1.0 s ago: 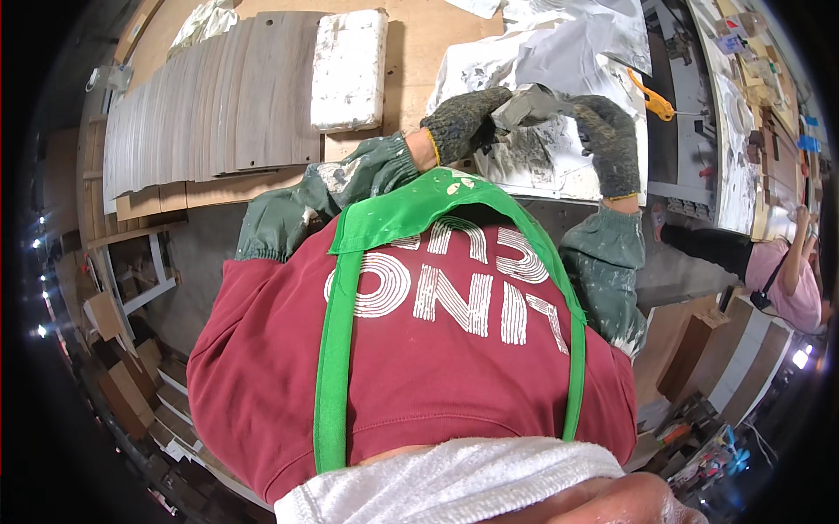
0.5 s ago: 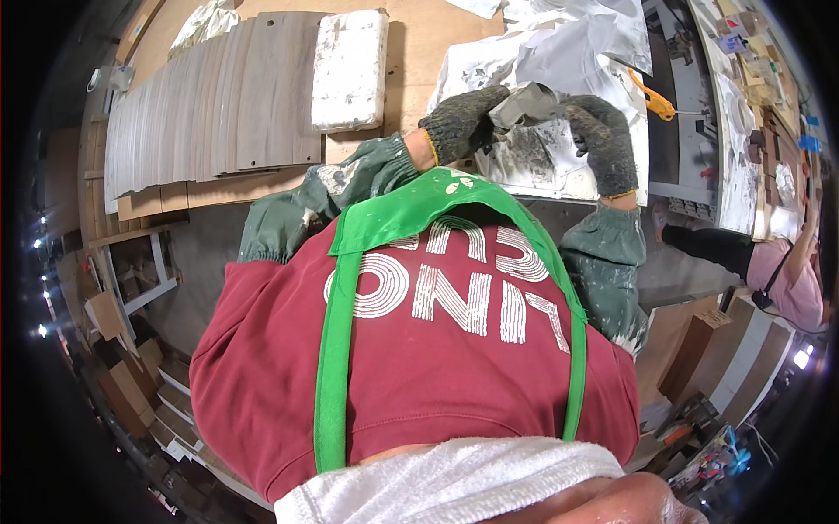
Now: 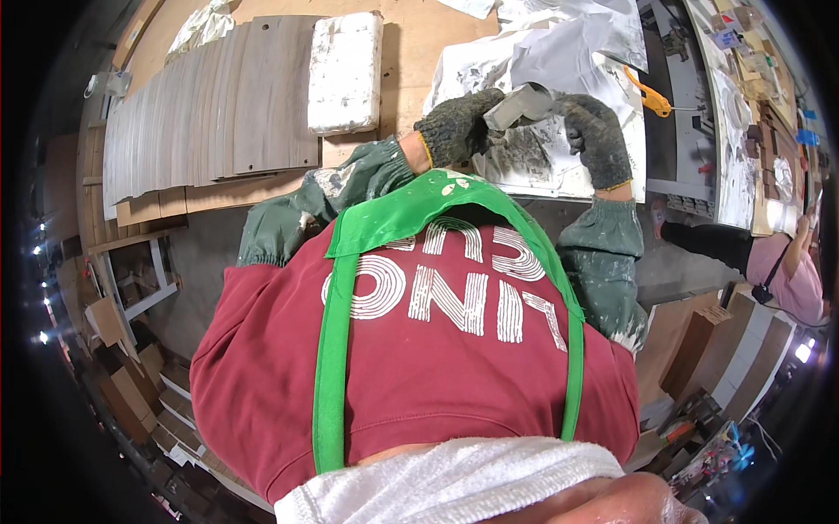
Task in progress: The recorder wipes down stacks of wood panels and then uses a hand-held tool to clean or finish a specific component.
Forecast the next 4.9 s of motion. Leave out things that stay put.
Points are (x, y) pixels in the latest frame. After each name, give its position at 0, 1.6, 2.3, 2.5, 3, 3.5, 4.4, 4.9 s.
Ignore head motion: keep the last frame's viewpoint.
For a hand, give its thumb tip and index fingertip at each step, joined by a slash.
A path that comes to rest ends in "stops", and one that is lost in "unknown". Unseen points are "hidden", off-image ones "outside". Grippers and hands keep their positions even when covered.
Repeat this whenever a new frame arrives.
grey putty-covered scraper: (511, 107) (491, 95) (494, 100) (497, 103) (491, 98) (488, 98) (498, 109) (496, 112)
narrow metal blade: (552, 105) (556, 93) (546, 92) (540, 96) (555, 91) (563, 80) (550, 121) (542, 115)
left hand: (492, 108)/(508, 107) (476, 94)/(497, 94) (485, 98)/(510, 102) (478, 96)/(498, 95) (479, 99)/(490, 90) (493, 95)/(517, 97) (480, 133)/(498, 111) (482, 136)/(490, 106)
right hand: (570, 108)/(561, 107) (578, 106)/(572, 101) (571, 102)/(564, 98) (566, 102)/(555, 101) (579, 103)/(572, 101) (589, 94)/(584, 89) (580, 140)/(574, 133) (571, 125)/(570, 115)

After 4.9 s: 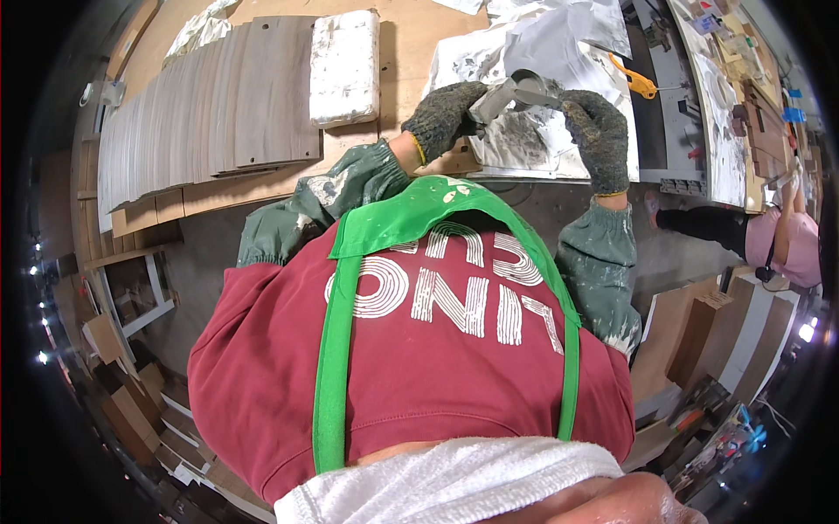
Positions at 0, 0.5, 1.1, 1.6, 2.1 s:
left hand: (482, 124)/(488, 95) (489, 122)/(499, 89) (486, 91)/(496, 92) (484, 93)/(495, 93) (484, 85)/(494, 97)

